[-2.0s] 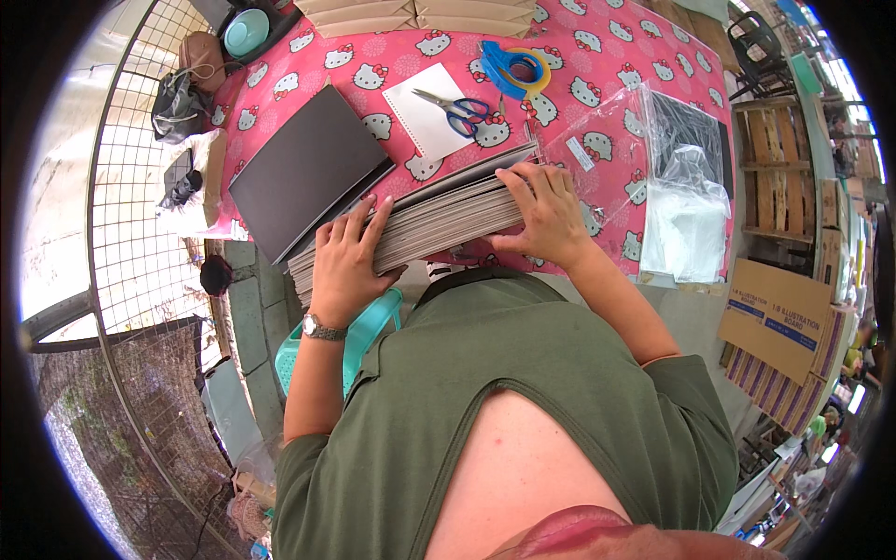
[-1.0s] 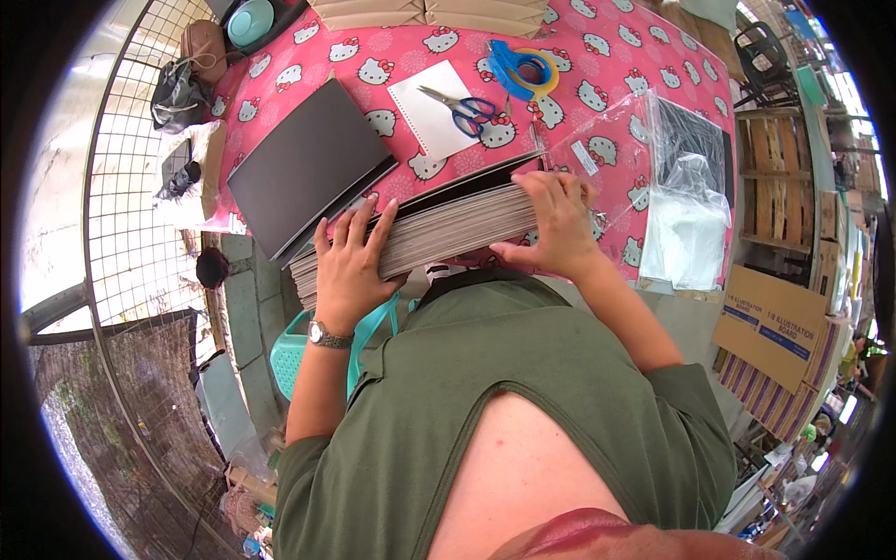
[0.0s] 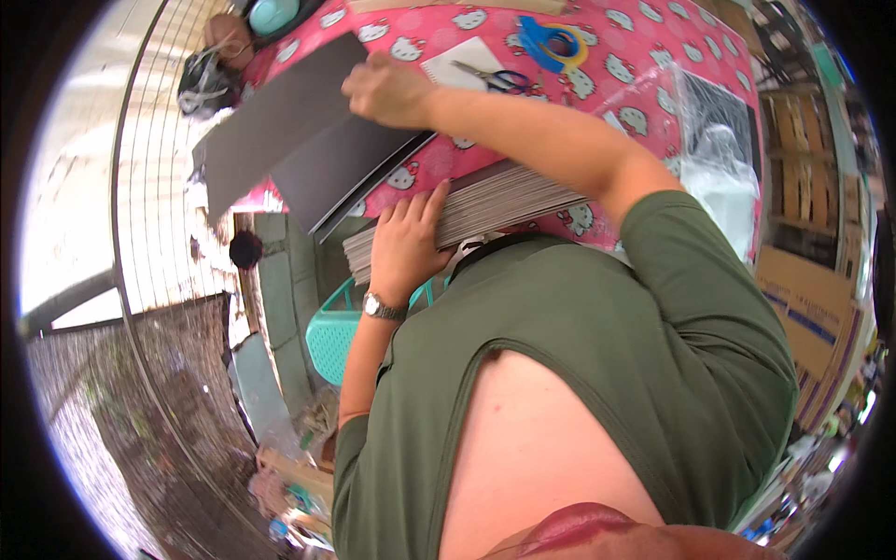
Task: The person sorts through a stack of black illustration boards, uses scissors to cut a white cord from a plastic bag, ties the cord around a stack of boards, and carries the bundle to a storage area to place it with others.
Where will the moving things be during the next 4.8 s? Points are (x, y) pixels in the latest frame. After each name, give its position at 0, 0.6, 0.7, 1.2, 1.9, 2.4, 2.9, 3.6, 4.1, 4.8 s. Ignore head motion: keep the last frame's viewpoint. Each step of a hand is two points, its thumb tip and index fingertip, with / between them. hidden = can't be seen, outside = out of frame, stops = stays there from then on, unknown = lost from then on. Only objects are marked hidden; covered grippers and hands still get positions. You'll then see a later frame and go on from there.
thick stack of black illustration boards: (473, 207) (460, 207) (466, 204) (472, 176) (496, 219) (505, 192) stops
single black illustration board: (283, 120) (341, 138) stops
crumpled clear plastic bag: hidden hidden hidden hidden hidden hidden (462, 164) (462, 164) (457, 218) (431, 394)
left hand: (452, 243)/(447, 182) (381, 264)/(342, 219) (387, 266)/(336, 223) (405, 247)/(396, 225) (441, 256)/(432, 252) (464, 221)/(449, 223) (484, 358)/(458, 369) (482, 368)/(458, 378) (484, 366)/(459, 376) (396, 384)/(374, 366)
right hand: (369, 105)/(373, 104) (579, 203)/(557, 137) (582, 197)/(579, 126) (563, 180)/(563, 148) (554, 166)/(553, 157) (527, 137)/(515, 111) (541, 284)/(535, 280) (490, 163)/(492, 151) (487, 229)/(488, 213) (399, 403)/(383, 408)

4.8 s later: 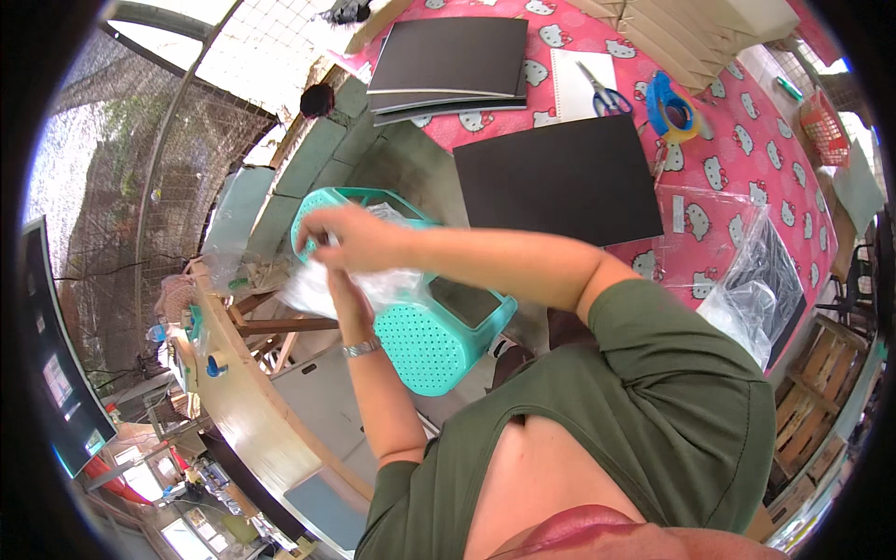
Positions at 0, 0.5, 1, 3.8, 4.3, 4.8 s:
crumpled clear plastic bag: (350, 280) (596, 56) (627, 128) outside (515, 3) (515, 3)
white cord: hidden hidden hidden (508, 30) (719, 116) (730, 81)
left hand: (333, 252)/(332, 233) (358, 45)/(369, 54) (541, 121)/(543, 112) outside (722, 7)/outside outside
right hand: (318, 254)/(303, 247) outside (564, 167)/(564, 149) unknown

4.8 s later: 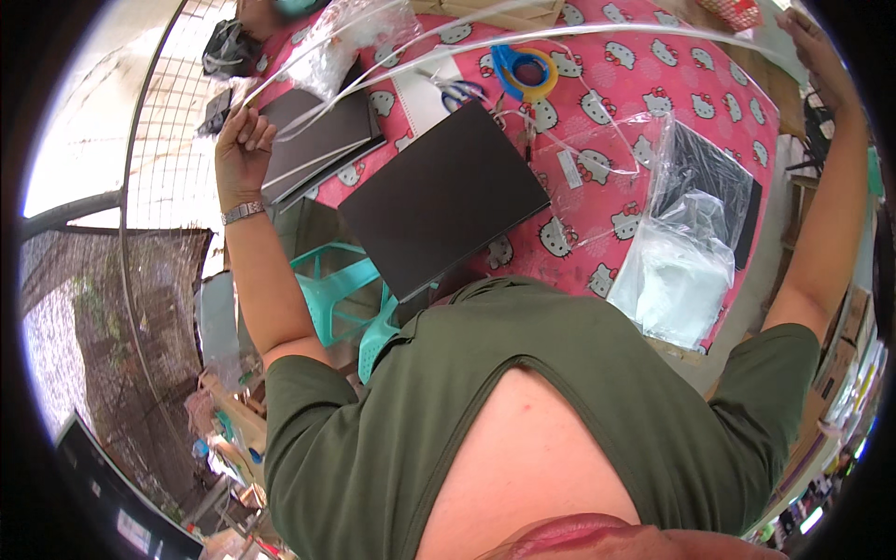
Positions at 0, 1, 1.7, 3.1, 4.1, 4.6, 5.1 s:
white cord: (518, 36) (461, 154) (452, 172) (370, 141) (438, 138) (409, 143) (422, 138)
blue-handled scissors: (455, 90) (455, 90) (455, 90) (405, 141) (408, 206) (411, 203) (390, 196)
left hand: (240, 110)/(249, 102) (296, 149)/(296, 156) (279, 195)/(275, 178) (329, 181)/(333, 150) (378, 214)/(390, 166) (349, 204)/(352, 153) (365, 205)/(377, 156)
right hand: (778, 18)/(780, 11) (661, 144)/(657, 147) (621, 193)/(610, 181) (424, 167)/(423, 167) (412, 229)/(430, 218) (412, 221)/(429, 215) (395, 215)/(412, 211)

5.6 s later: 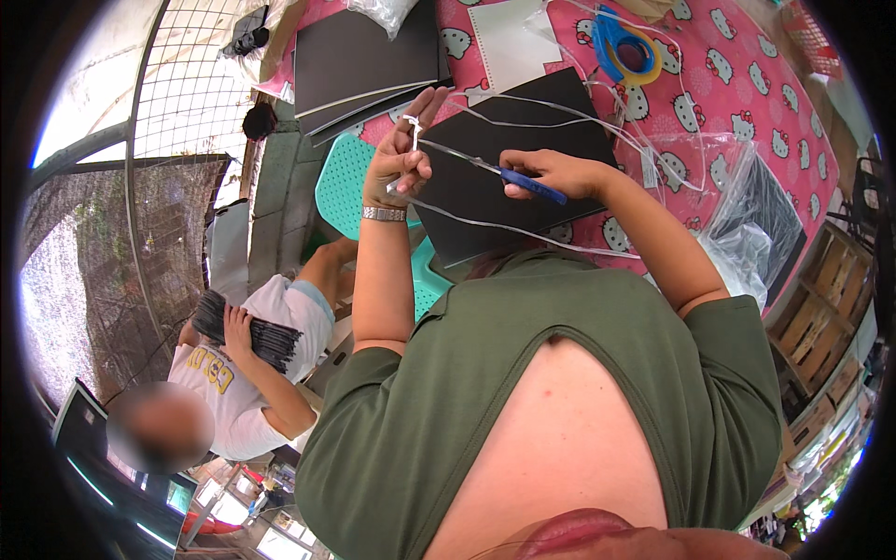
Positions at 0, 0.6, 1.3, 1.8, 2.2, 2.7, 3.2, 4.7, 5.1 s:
white cord: (504, 112) (471, 110) (478, 111) (489, 216) (562, 151) (497, 124) (501, 121) (469, 95) (417, 144)
blue-handled scissors: (504, 174) (486, 124) (519, 35) stops
left hand: (420, 158)/(430, 94) (419, 153)/(423, 105) (331, 199)/(326, 150) (433, 207)/(409, 171) (495, 114)/(500, 112) (560, 61)/(550, 58) (536, 60)/(532, 57) (497, 64)/(487, 74) (405, 116)/(408, 129)
right hand: (503, 193)/(513, 183) (495, 157)/(498, 144) (553, 138)/(554, 142) (507, 187)/(514, 192) (633, 193)/(626, 205) (630, 199)/(622, 195) (625, 201)/(615, 194) (521, 254)/(522, 257) (523, 256)/(528, 258)

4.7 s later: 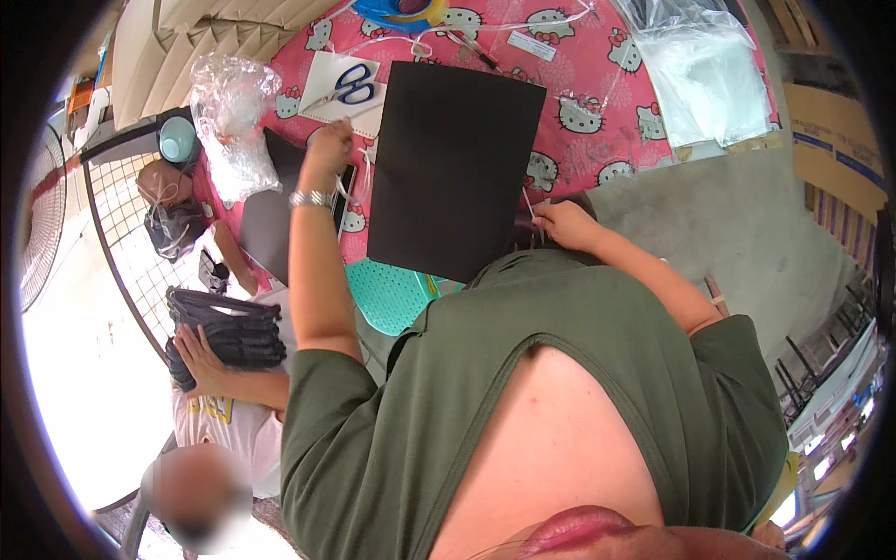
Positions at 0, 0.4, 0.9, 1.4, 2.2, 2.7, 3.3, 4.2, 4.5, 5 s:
white cord: (361, 165) (374, 233) (460, 198) (476, 215) (470, 187) (431, 188) (428, 182) (519, 194) (515, 195) (498, 179)
left hand: (352, 125)/(356, 138) (346, 226)/(357, 232) (520, 206)/(536, 206) (528, 224)/(538, 229) (528, 240)/(540, 245) (519, 172)/(515, 185) (516, 209)/(508, 201) (514, 195)/(504, 186) (500, 191)/(489, 183) (497, 192)/(484, 192)
right hand: (535, 218)/(540, 218) (539, 218)/(546, 214) (546, 211)/(548, 210) (561, 211)/(559, 212) (513, 201)/(514, 212) (520, 222)/(525, 232) (526, 196)/(521, 195) (543, 201)/(537, 208) (545, 178)/(538, 195) (507, 166)/(514, 169)

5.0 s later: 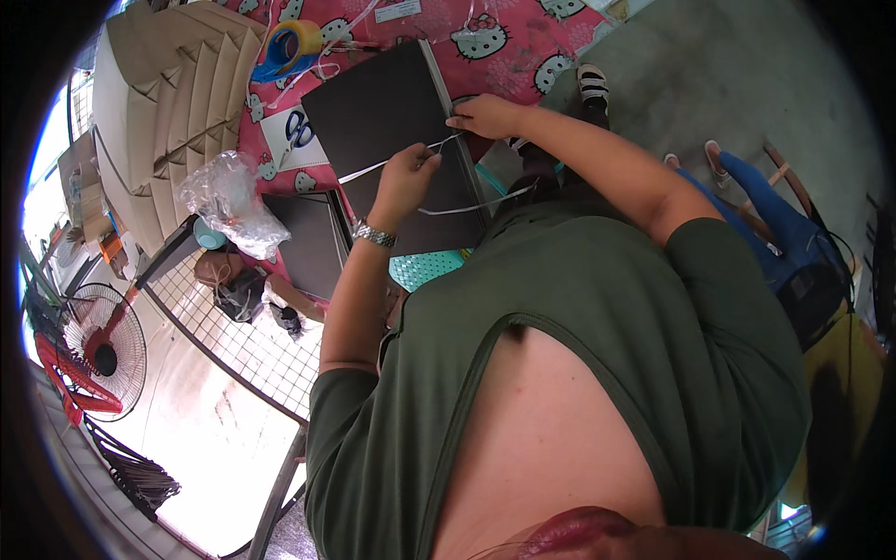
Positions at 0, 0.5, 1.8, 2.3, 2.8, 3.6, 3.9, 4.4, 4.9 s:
white cord: (442, 141) (437, 144) (445, 113) (439, 143) (448, 135) (383, 163) (385, 163) (376, 164) (445, 137)
left hand: (439, 156)/(432, 160) (419, 149)/(412, 154) (454, 128)/(452, 123) (407, 121)/(413, 125) (431, 132)/(428, 139) (451, 143)/(446, 140) (454, 141)/(450, 138) (449, 138)/(452, 124) (454, 138)/(459, 136)
right hand: (447, 125)/(463, 122) (459, 142)/(474, 141) (446, 106)/(450, 120) (468, 140)/(489, 133) (478, 131)/(492, 129) (442, 120)/(444, 124) (443, 119)/(447, 119) (440, 116)/(445, 105) (466, 148)/(465, 132)

